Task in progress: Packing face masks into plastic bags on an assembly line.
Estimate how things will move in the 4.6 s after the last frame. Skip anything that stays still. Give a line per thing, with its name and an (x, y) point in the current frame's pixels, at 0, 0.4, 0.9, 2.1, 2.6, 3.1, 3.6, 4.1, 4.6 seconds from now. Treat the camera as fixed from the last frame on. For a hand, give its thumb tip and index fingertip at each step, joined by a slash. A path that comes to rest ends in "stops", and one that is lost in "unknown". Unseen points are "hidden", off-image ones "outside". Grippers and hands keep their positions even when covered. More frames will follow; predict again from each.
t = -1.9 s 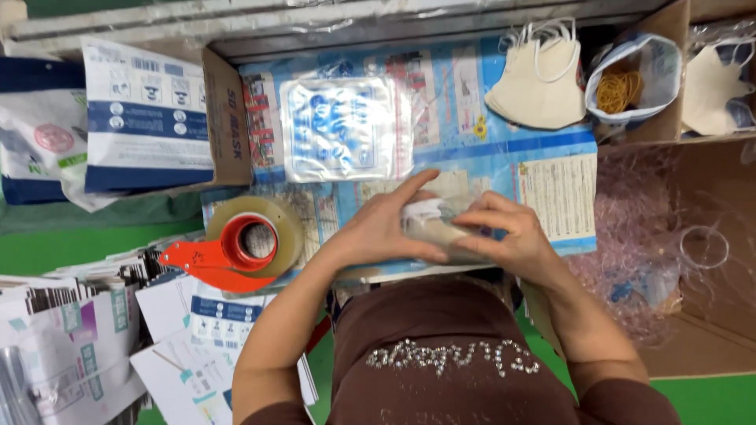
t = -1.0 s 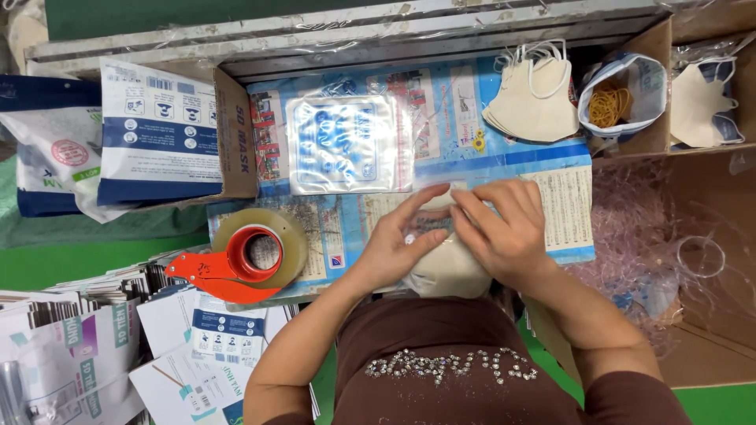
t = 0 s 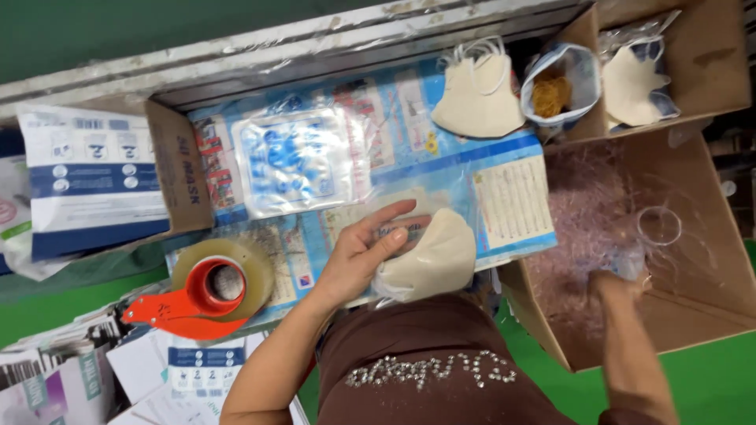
clear plastic bag of cream masks: (430, 256) (481, 276) (456, 288) outside stops
stack of cream face masks: hidden hidden hidden outside outside outside outside outside (371, 167)
left hand: (402, 232)/(414, 204) (422, 245)/(436, 217) (380, 277)/(393, 285) (428, 195)/(434, 186) (429, 199)/(433, 189) (430, 197)/(434, 189) (428, 199)/(433, 194) (401, 164)/(383, 120) (358, 187)/(350, 150)
right hand: (612, 248)/(609, 254) (491, 250)/(480, 220) (485, 257)/(478, 257) (451, 188)/(449, 177) (448, 188)/(448, 181) (447, 140)/(454, 119) outside outside (423, 157)/(414, 133)

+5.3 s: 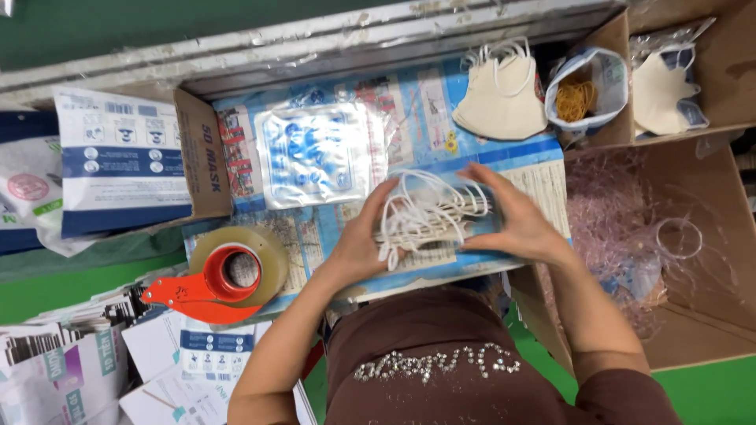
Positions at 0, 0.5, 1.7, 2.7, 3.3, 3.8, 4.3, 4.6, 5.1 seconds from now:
stack of cream face masks: (432, 217) (586, 238) (433, 254) (418, 136) (401, 151) (427, 195) (425, 263) (420, 248) (422, 243)
clear plastic bag: hidden hidden (327, 151) (321, 152) (320, 144) (390, 208) (413, 266) (423, 257) (433, 236)
left hand: (413, 246)/(394, 178) (369, 223)/(415, 210) (433, 257)/(444, 238) (352, 144)/(348, 144) (332, 151)/(332, 150) (384, 221)/(377, 201) (443, 276)/(440, 252) (432, 260)/(428, 223) (423, 254)/(421, 216)
right hand: (464, 244)/(466, 167) (480, 232)/(472, 207) (434, 248)/(433, 223) (404, 166)/(414, 135) (396, 172)/(399, 146) (416, 212)/(420, 178) (415, 274)/(405, 255) (436, 257)/(429, 247) (464, 240)/(474, 193)

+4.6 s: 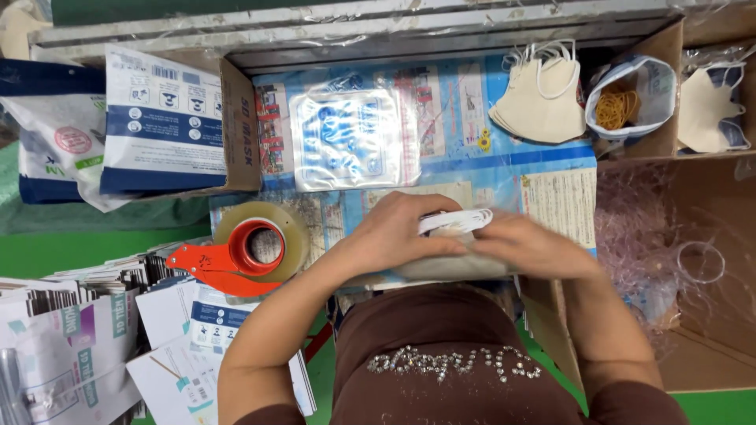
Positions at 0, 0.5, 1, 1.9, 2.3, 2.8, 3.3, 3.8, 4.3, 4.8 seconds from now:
stack of cream face masks: (451, 242) (455, 238) (454, 268) (447, 259) (437, 255) (451, 268) (449, 256) (484, 278) (464, 299) (415, 200)
clear plastic bag: (449, 251) (463, 231) (462, 258) (461, 249) (443, 244) (451, 257) (455, 244) (493, 266) (467, 298) (413, 197)
left hand: (461, 255)/(459, 218) (452, 247)/(452, 209) (430, 284)/(437, 217) (438, 258)/(438, 252) (439, 240)/(442, 228) (447, 254)/(437, 183) (428, 222)/(446, 208) (468, 235)/(489, 226) (403, 254)/(414, 259) (362, 188)/(357, 181)
right hand: (459, 253)/(453, 243) (495, 239)/(511, 192) (498, 268)/(525, 246) (466, 262)/(445, 251) (448, 227)/(447, 210) (453, 199)/(447, 176) (710, 256)/(704, 262) (537, 261)/(529, 225) (528, 254)/(518, 255) (557, 172)/(562, 160)

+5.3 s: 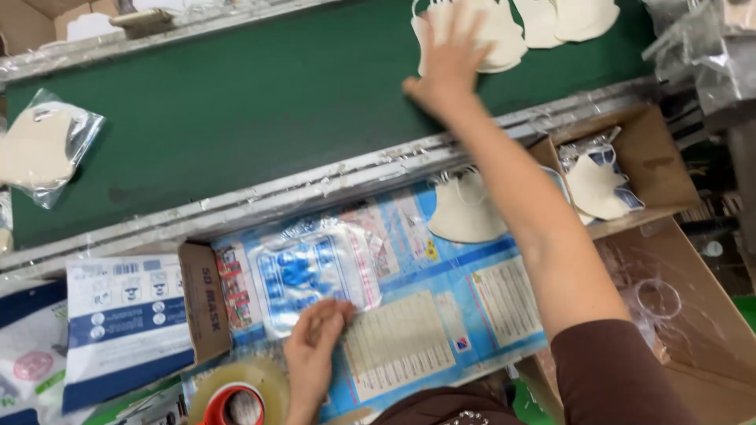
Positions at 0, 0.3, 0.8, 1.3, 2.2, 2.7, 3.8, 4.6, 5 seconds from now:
stack of cream face masks: (472, 33) (467, 7) (390, 311) (460, 387) (422, 390) (450, 413) (429, 275) (426, 324) (428, 396)
clear plastic bag: hidden hidden hidden hidden hidden (311, 294) (308, 297) (376, 352) (407, 405)
left hand: (335, 319)/(328, 299) (339, 322)/(339, 308) (381, 332)/(368, 307) (308, 391)/(381, 331) (426, 399)/(422, 367) (443, 408)/(445, 386) (326, 301)/(321, 297) (395, 386)/(377, 360) (430, 407)/(420, 381)
right hand: (407, 85)/(431, 9) (458, 37)/(453, 1) (424, 344)/(412, 282) (436, 379)/(423, 334) (431, 388)/(422, 344) (431, 385)/(413, 343) (416, 303)/(407, 274) (414, 356)/(416, 323) (439, 400)/(416, 370)

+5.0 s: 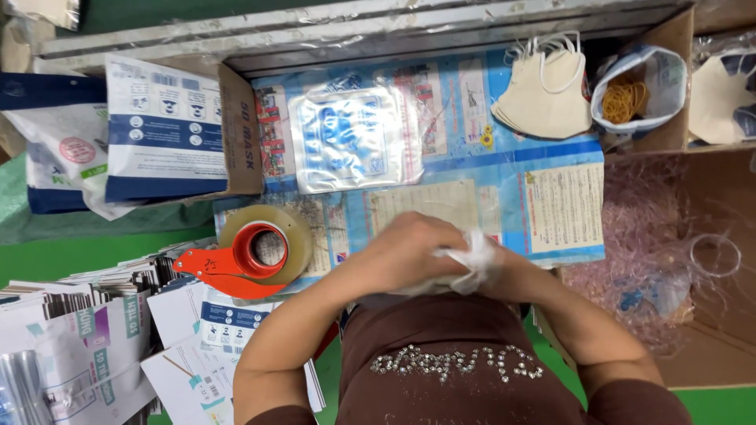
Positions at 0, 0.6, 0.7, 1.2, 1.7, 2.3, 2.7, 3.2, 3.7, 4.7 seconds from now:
stack of cream face masks: (455, 267) (451, 250) (453, 255) (449, 242) (467, 258) (467, 289) (474, 269) (479, 268) (483, 303) outside
clear plastic bag: (431, 272) (443, 262) (450, 264) (463, 233) (467, 244) (465, 275) (472, 254) (479, 253) (482, 301) outside
left hand: (461, 267)/(455, 245) (460, 264)/(455, 231) (462, 273)/(462, 237) (436, 231)/(435, 221) (442, 251)/(439, 230) (459, 268)/(445, 202) (454, 251)/(460, 210) (453, 239)/(468, 229) (423, 266)/(436, 269) (354, 145)/(335, 119)
right hand: (461, 280)/(445, 250) (474, 262)/(467, 253) (467, 267)/(453, 254) (535, 202)/(561, 177) (587, 180)/(593, 176) (455, 214)/(452, 192) (726, 196)/(712, 189) (571, 254)/(562, 241) (527, 269)/(523, 266) outside

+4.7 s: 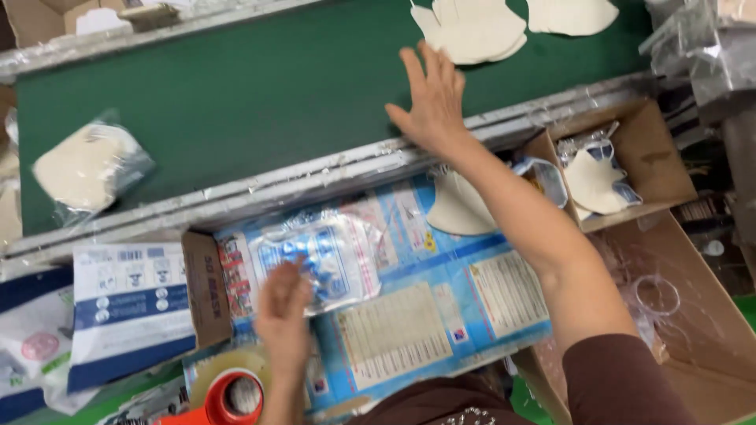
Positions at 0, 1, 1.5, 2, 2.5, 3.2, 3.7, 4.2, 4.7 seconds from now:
stack of cream face masks: (472, 29) (378, 314) (426, 354) (401, 336) (432, 350) (433, 391) (386, 255) (397, 280) (416, 337)
clear plastic bag: hidden hidden hidden hidden hidden (312, 282) (311, 280) (308, 283) (374, 354)
left hand: (305, 283)/(284, 262) (387, 323)/(373, 278) (375, 389)/(396, 332) (425, 372)/(409, 340) (411, 381)/(414, 354) (429, 388)/(430, 362) (345, 275)/(327, 265) (330, 294)/(326, 290) (371, 363)/(335, 309)
right hand: (392, 107)/(406, 49) (410, 335)/(397, 269) (447, 368)/(442, 316) (414, 352)/(414, 311) (436, 370)/(435, 333) (425, 362)/(419, 324) (380, 272)/(383, 251) (392, 296)/(395, 274) (409, 363)/(407, 320)

